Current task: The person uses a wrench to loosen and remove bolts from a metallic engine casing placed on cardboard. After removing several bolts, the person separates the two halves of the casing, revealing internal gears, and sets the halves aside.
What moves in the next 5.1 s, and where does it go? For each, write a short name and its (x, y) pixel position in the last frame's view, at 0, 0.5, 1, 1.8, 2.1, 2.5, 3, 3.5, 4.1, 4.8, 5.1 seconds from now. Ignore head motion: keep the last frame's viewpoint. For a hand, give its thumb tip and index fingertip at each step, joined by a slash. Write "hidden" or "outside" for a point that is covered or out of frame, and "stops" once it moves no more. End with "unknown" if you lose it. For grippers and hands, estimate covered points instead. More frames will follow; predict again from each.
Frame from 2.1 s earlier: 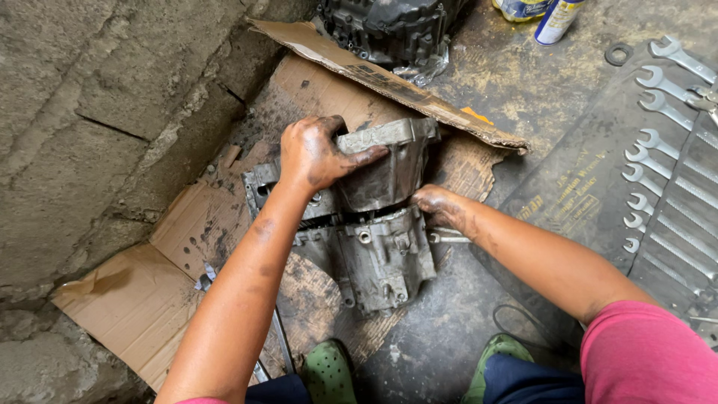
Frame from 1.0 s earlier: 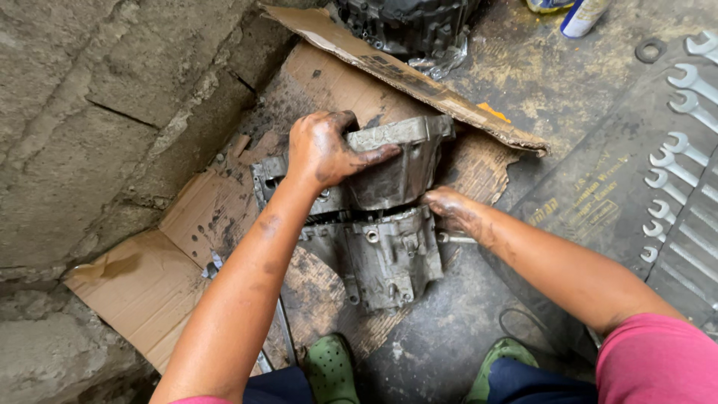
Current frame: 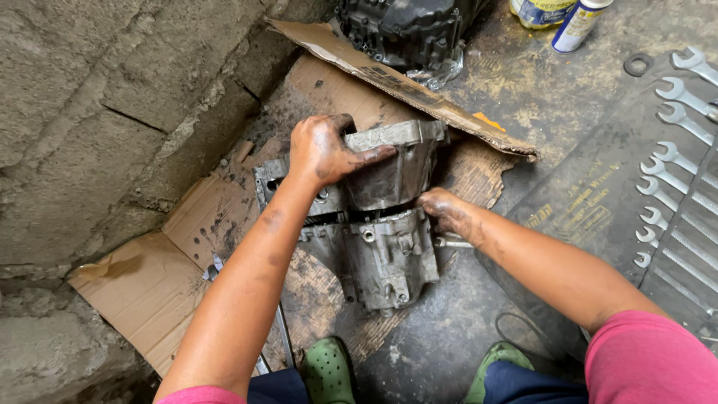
grey metal engine casing: (358, 201) (357, 200) (357, 200) (358, 199) (358, 200) (358, 200) (369, 190) (370, 198) (399, 194) (395, 201) (391, 199)
left hand: (389, 152)/(349, 131) (390, 153)/(353, 131) (390, 154)/(355, 131) (390, 150)/(354, 129) (390, 151)/(353, 129) (388, 153)/(350, 131) (394, 199)/(387, 196) (435, 248)/(411, 208) (467, 254)/(434, 201) (475, 230)/(445, 200) (487, 230)/(472, 198)
right hand: (410, 201)/(404, 206) (407, 199)/(405, 206) (409, 199)/(410, 204) (411, 200)/(412, 205) (413, 197)/(422, 201) (415, 200)/(408, 204) (419, 203)/(410, 208) (416, 200)/(412, 202) (428, 197)/(419, 198) (437, 197)/(419, 196) (457, 200)/(439, 190)

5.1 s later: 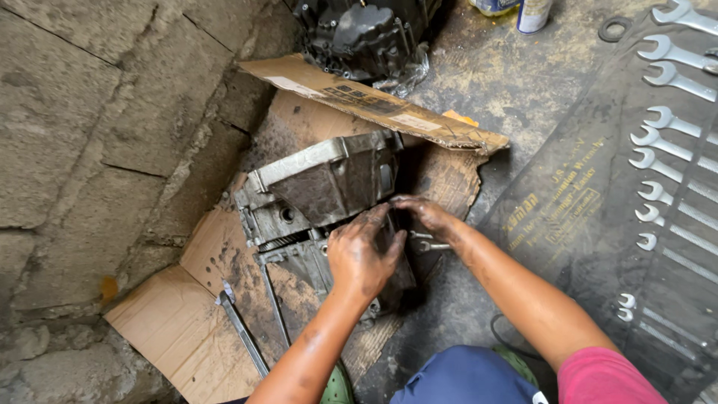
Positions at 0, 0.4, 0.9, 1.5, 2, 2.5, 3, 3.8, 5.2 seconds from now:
grey metal engine casing: (330, 214) (323, 195) (323, 221) (338, 214) (333, 218) stops
small metal bolt: hidden (325, 207) (216, 268) (273, 309) (283, 284) (294, 293) (305, 267) (319, 258) hidden
left hand: (399, 235)/(381, 205) (324, 217)/(311, 200) (224, 265)/(212, 263) (277, 309)/(274, 297) (278, 302)/(277, 278) (287, 300)/(287, 281) (298, 273)/(301, 258) (308, 265)/(315, 249) (294, 292)/(289, 292)
right hand: (394, 206)/(379, 198) (379, 216)/(358, 210) (377, 210)/(375, 216) (390, 213)/(391, 222) (394, 209)/(393, 208) (397, 210)/(391, 213) (398, 211)/(392, 215) (394, 212)/(388, 217) (382, 211)/(385, 214)

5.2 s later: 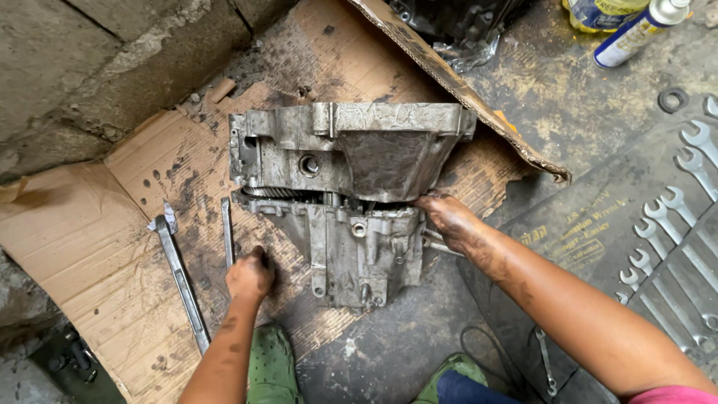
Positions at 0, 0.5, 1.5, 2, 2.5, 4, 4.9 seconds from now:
grey metal engine casing: (347, 187) (338, 187) (292, 167) (294, 166) (277, 172) (288, 170) (299, 175)
left hand: (274, 253)/(264, 250) (234, 277)/(237, 273) (313, 99)/(301, 77) (314, 98)/(301, 72) (316, 90)/(304, 67) (329, 102)/(300, 77) (349, 97)/(322, 72)
right hand: (414, 199)/(410, 201) (407, 208)/(405, 206) (355, 194)/(361, 202) (349, 187)/(351, 196) (353, 197)/(356, 200) (360, 198)/(366, 193) (367, 200)/(370, 188)

